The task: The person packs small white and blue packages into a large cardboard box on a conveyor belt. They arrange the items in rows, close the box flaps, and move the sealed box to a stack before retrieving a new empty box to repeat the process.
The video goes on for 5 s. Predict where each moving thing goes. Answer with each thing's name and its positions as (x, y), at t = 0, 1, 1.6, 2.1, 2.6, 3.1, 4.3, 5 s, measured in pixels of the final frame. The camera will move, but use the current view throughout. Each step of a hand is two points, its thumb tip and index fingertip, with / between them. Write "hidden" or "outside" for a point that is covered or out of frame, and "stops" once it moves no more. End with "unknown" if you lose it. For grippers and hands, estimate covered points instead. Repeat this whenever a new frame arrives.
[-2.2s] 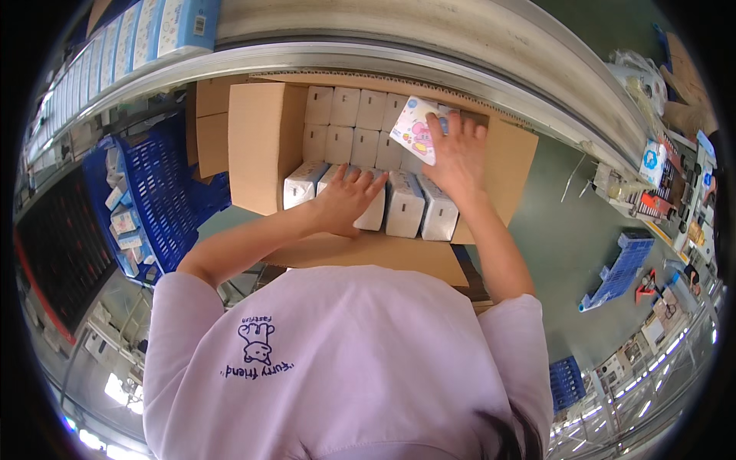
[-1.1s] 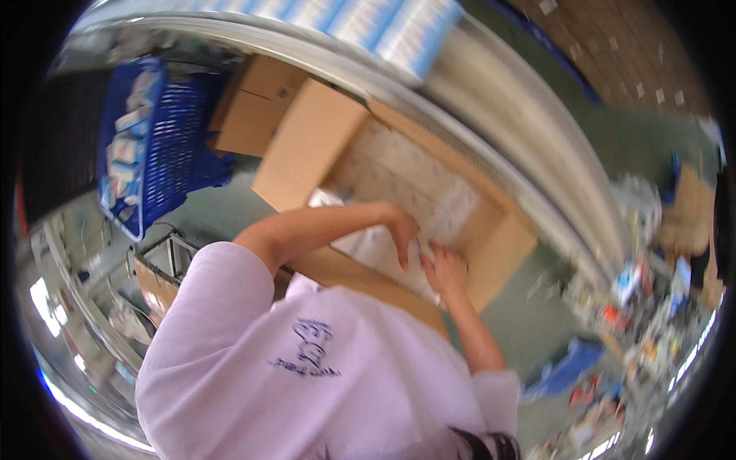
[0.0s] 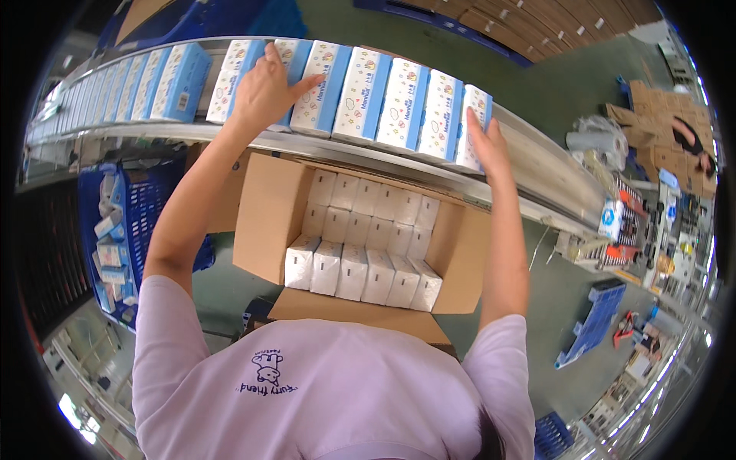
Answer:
row of white and blue tissue packs: (382, 100) (370, 239) (371, 253) stops
row of white and blue tissue packs: (155, 83) (155, 83) (228, 81) (278, 81) (372, 95) (389, 229) (387, 204) (387, 204)
left hand: (322, 78)/(273, 54) (348, 209)/(337, 201) (181, 62)/(153, 66) (199, 53)/(167, 67) (317, 86)/(280, 76) (317, 254)/(271, 183) (255, 193)/(231, 179) (367, 205)/(388, 164)
right hand: (466, 111)/(478, 119) (413, 214)/(424, 222) (360, 76)/(380, 70) (418, 108)/(417, 99) (449, 110)/(475, 118) (479, 277)/(547, 258) (498, 255)/(513, 247) (402, 247)/(422, 222)

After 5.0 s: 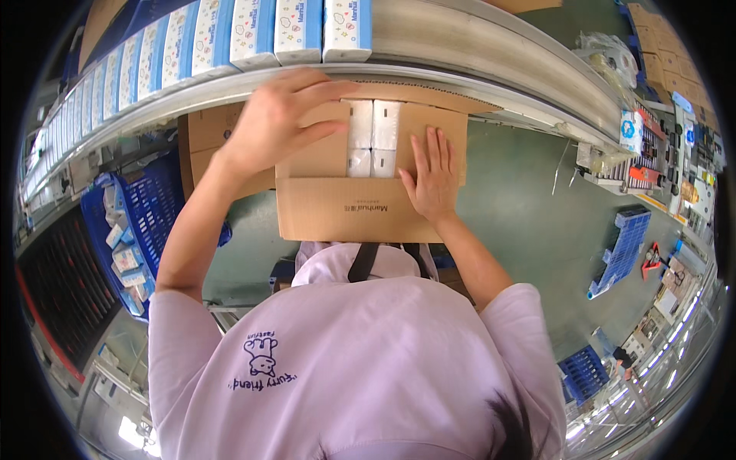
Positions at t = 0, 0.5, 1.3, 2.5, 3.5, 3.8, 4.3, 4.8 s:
brown cardboard box: (370, 167) (372, 169) (503, 229) (627, 149) (647, 144) hidden hidden hidden
left hand: (340, 124)/(352, 74) (268, 137)/(259, 118) (547, 192)/(532, 191) (635, 139)/(626, 139) (599, 180)/(592, 176) (548, 245)/(549, 248) (490, 300)/(486, 301) (384, 354)/(377, 371)
right hand: (401, 171)/(417, 138) (467, 152)/(471, 158) (536, 281)/(519, 275) (661, 148)/(653, 153) (654, 139)/(659, 133) (609, 158)/(611, 149) (559, 164)/(556, 155) (481, 156)/(478, 152)

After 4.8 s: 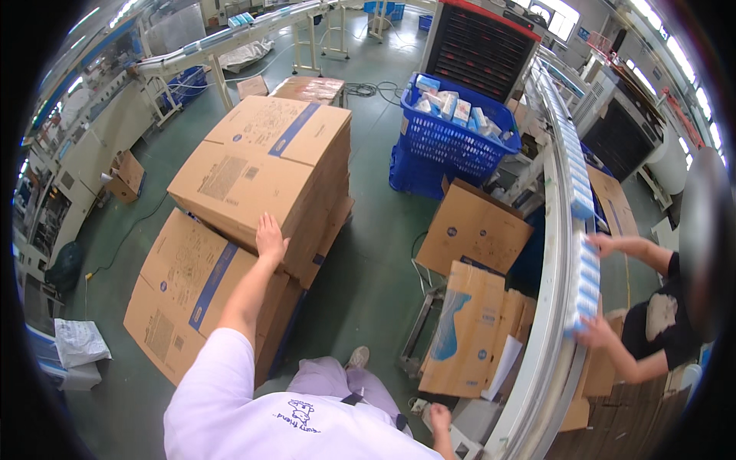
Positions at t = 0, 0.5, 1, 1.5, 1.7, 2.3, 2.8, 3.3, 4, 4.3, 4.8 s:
brown cardboard box: (260, 155) (305, 72) (534, 178) (574, 289) (584, 290) (563, 282) (564, 274) (532, 243) (525, 288) (528, 301) (506, 312)
left hand: (282, 237)/(271, 217) (320, 54)/(319, 49) (502, 92)/(505, 95) (548, 291)/(542, 305) (565, 275)/(566, 289) (533, 308)/(541, 331) (511, 305)/(540, 314) (529, 181)/(521, 206) (505, 247)/(502, 237) (485, 271)/(497, 273) (474, 260)/(500, 256)
right hand: (432, 406)/(432, 405) (437, 237)/(441, 230) (539, 274)/(553, 297) (565, 365)/(567, 382) (556, 365)/(561, 414) (519, 315)/(513, 327) (538, 373)/(535, 394) (522, 288)/(531, 301) (498, 381)/(502, 395) (502, 384)/(500, 396) (462, 419)/(448, 424)

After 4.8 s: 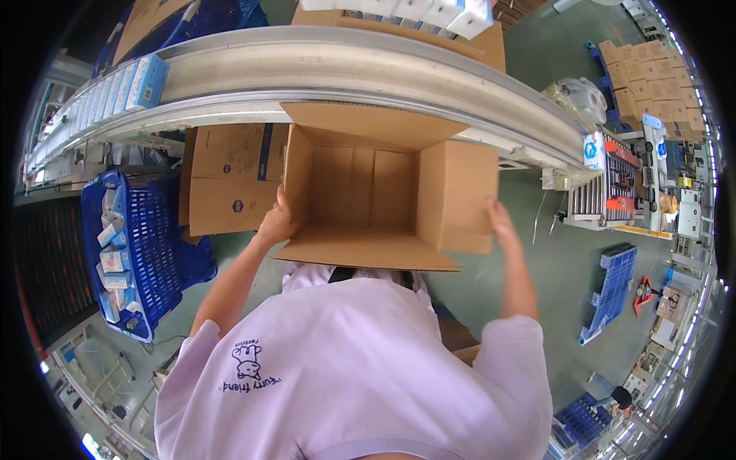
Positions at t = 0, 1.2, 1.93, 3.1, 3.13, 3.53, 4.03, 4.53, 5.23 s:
brown cardboard box: (368, 190) (360, 173) (360, 179) (361, 180) (361, 181) (358, 187) (363, 186) (347, 202) (347, 202)
row of white and blue tissue packs: hidden hidden hidden (133, 69) (133, 69) (133, 69) (133, 69) (143, 69) (184, 64)
left hand: (293, 222)/(276, 185) (300, 226)/(288, 199) (303, 210)/(279, 174) (298, 209)/(274, 171) (297, 209)/(274, 171) (286, 232)/(277, 222) (300, 229)/(290, 225) (134, 96)/(123, 99) (174, 62)/(153, 79)
right hand: (484, 198)/(483, 201) (436, 196)/(446, 179) (433, 206)/(446, 184) (428, 208)/(444, 187) (428, 208)/(444, 187) (425, 210)/(442, 190) (430, 153)/(445, 126) (402, 90)/(404, 88) (341, 79)/(348, 72)

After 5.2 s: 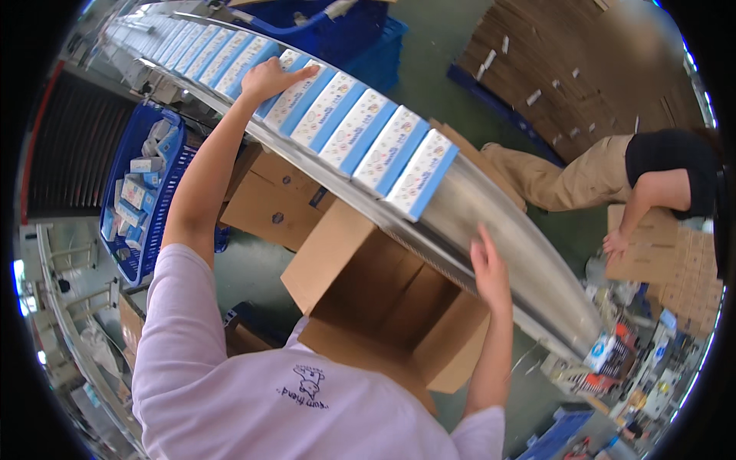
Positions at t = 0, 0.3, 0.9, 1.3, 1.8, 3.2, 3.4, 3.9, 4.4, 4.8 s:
row of white and blue tissue packs: (351, 127) (471, 219) (393, 348) (390, 322) (392, 333) stops
row of white and blue tissue packs: (213, 55) (213, 55) (213, 55) (213, 55) (213, 55) (411, 312) stops
row of white and blue tissue packs: hidden hidden hidden hidden hidden (295, 88) (295, 88) (295, 88) (338, 117) (492, 225)
left hand: (323, 78)/(285, 71) (428, 183)/(394, 142) (378, 317)/(357, 293) (377, 324)/(371, 296) (330, 168)/(324, 156) (395, 303)/(383, 268) (381, 318)/(398, 282) (395, 293)/(401, 275) (302, 72)/(266, 68) (460, 207)/(433, 168)
right hand: (479, 246)/(485, 233) (515, 240)/(531, 244) (428, 349)/(441, 350) (407, 349)/(428, 335) (508, 295)/(508, 280) (428, 324)/(455, 318) (418, 336)/(439, 312) (454, 339)/(457, 306) (509, 253)/(511, 245) (530, 267)/(546, 264)

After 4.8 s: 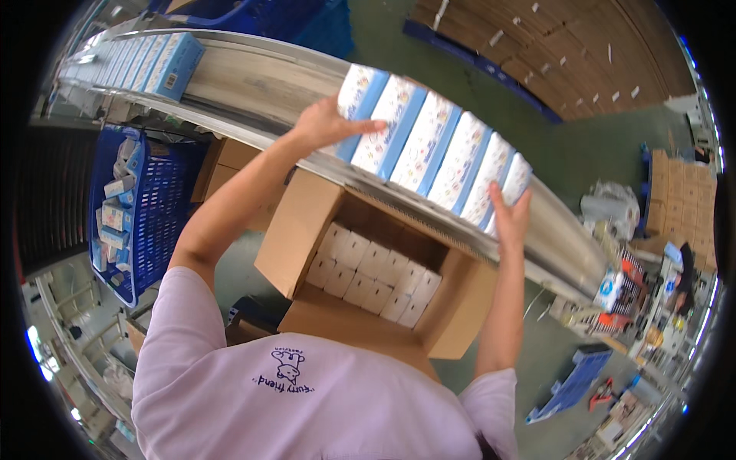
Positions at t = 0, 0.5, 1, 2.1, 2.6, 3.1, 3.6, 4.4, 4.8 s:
row of white and blue tissue packs: (431, 147) (396, 263) (388, 254) (393, 236) stops
row of white and blue tissue packs: (149, 63) (149, 63) (149, 63) (240, 81) (416, 135) (363, 315) stops
row of white and blue tissue packs: hidden hidden hidden (158, 60) (158, 60) (158, 60) (185, 65) (231, 78) (405, 134)
left hand: (377, 129)/(349, 102) (358, 250)/(330, 212) (377, 252)/(389, 218) (188, 56)/(165, 60) (359, 124)/(331, 92) (340, 282)/(320, 260) (350, 281)/(336, 273) (188, 51)/(172, 58) (352, 111)/(326, 88)
right hand: (493, 188)/(517, 186) (429, 288)/(469, 277) (405, 268)/(422, 240) (462, 169)/(465, 170) (482, 182)/(512, 175) (420, 318)/(439, 311) (403, 314)/(411, 300) (440, 168)/(441, 165) (473, 169)/(496, 168)

